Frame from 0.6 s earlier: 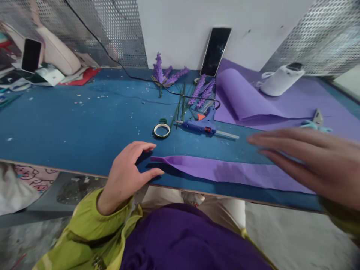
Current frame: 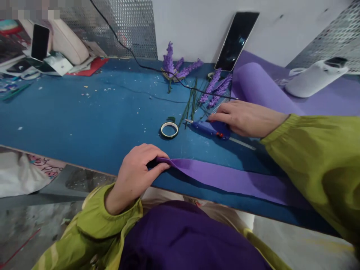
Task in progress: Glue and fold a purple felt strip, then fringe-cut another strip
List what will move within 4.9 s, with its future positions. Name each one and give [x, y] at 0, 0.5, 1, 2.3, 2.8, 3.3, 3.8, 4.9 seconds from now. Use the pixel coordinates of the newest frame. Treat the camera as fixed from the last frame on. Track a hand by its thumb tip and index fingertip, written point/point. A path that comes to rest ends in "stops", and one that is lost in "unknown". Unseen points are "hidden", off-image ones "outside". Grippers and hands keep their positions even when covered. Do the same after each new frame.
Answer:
long purple felt strip: [236, 180] [229, 181] [180, 167] [180, 168] [184, 169] [184, 170] [180, 170] [178, 168]
blue hot glue gun: [214, 129] [227, 149] [212, 174] [214, 173] [221, 173] [225, 175] [211, 173] [210, 172]
right hand: [217, 124]/[210, 119] [243, 158]/[213, 142] [225, 174]/[207, 167] [218, 168]/[209, 168] [226, 167]/[216, 169] [228, 168]/[221, 170] [213, 166]/[207, 168] [212, 167]/[208, 168]

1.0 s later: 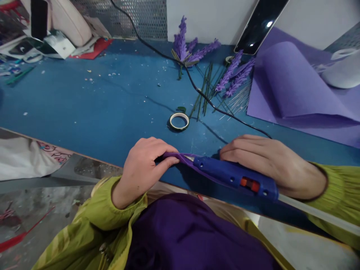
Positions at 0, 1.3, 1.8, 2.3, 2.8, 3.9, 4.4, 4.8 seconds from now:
blue hot glue gun: [236, 177] [236, 175] [245, 176] [250, 178] [232, 175] [231, 175] [235, 173] [231, 173]
right hand: [249, 177]/[222, 165] [237, 168]/[224, 167] [248, 167]/[233, 168] [250, 169]/[239, 170] [232, 166]/[223, 166] [229, 166]/[224, 167] [238, 168]/[229, 168] [233, 167]/[224, 166]

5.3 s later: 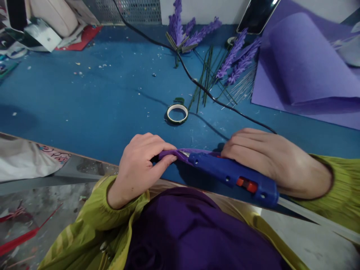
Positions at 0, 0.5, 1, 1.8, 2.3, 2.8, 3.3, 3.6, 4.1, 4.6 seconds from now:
long purple felt strip: [183, 156] [190, 157] [186, 157] [214, 165] [244, 170] [218, 167] [201, 161] [194, 163] [194, 167] [198, 169]
blue hot glue gun: [233, 175] [242, 172] [236, 174] [250, 164] [226, 120] [230, 119] stops
left hand: [174, 154]/[176, 153] [174, 153]/[177, 153] [175, 153]/[177, 153] [175, 153]/[176, 153] [176, 155]/[178, 154] [179, 159]/[181, 158] [181, 161]/[184, 159] [182, 161]/[186, 160] [185, 161]/[186, 163] [196, 167]/[195, 168]
right hand: [235, 165]/[227, 165] [245, 166]/[234, 166] [239, 166]/[231, 166] [256, 161]/[236, 155] [245, 115]/[219, 112] [202, 187]/[210, 152] [195, 167]/[200, 163] [199, 163]/[202, 166] [200, 167]/[203, 171] [202, 169]/[203, 173]

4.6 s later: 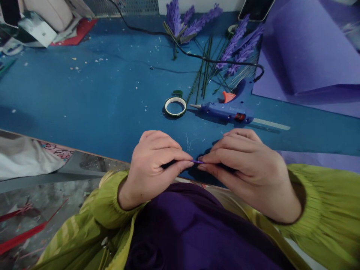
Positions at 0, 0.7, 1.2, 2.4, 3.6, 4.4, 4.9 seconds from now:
long purple felt strip: [197, 161] [214, 164] [213, 169] [215, 170] [217, 174] [258, 170] [271, 168]
left hand: [195, 160]/[193, 161] [214, 168]/[211, 163] [216, 171]/[214, 162] [208, 172]/[203, 158] [215, 173]/[211, 172] [212, 171]/[213, 170] [191, 157]/[191, 159]
right hand: [201, 161]/[202, 165] [222, 166]/[219, 164] [225, 172]/[219, 169] [228, 172]/[226, 170] [227, 174]/[225, 173] [276, 179]/[284, 170] [288, 183]/[291, 163]

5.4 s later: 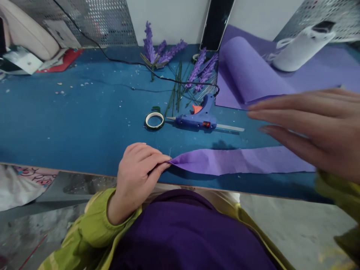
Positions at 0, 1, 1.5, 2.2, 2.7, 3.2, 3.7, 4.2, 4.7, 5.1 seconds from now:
long purple felt strip: [242, 160] [218, 161] [193, 155] [195, 154] [196, 153] stops
blue hot glue gun: [199, 120] [232, 139] [228, 177] [224, 177] [228, 175] [230, 173] [235, 172] [228, 177] [234, 171] [229, 175]

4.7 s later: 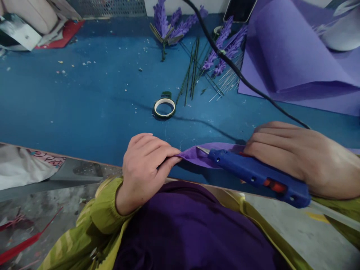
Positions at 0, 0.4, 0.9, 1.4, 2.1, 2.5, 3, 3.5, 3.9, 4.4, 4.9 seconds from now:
long purple felt strip: [217, 147] [215, 148] [215, 148] [217, 148] [215, 147] [216, 149] [210, 160] [245, 161] [252, 161] [230, 164] [222, 166]
blue hot glue gun: [259, 174] [252, 178] [255, 179] [251, 180] [255, 178] [245, 182] [271, 178] [229, 115] [222, 106] [227, 107] [227, 107]
left hand: [180, 154]/[180, 154] [180, 155]/[181, 155] [180, 154]/[180, 155] [181, 154]/[182, 155] [178, 154]/[179, 155] [180, 154]/[181, 155] [180, 154]/[181, 156] [180, 155]/[181, 155] [182, 157]/[183, 155] [191, 164]/[191, 163] [196, 167]/[193, 163]
right hand: [256, 156]/[247, 163] [247, 159]/[236, 163] [257, 164]/[238, 162] [251, 166]/[237, 164] [255, 159]/[248, 165] [244, 156]/[239, 165] [270, 156]/[251, 160] [244, 107]/[222, 107] [244, 97]/[218, 88] [206, 172]/[211, 141] [215, 165]/[217, 156]

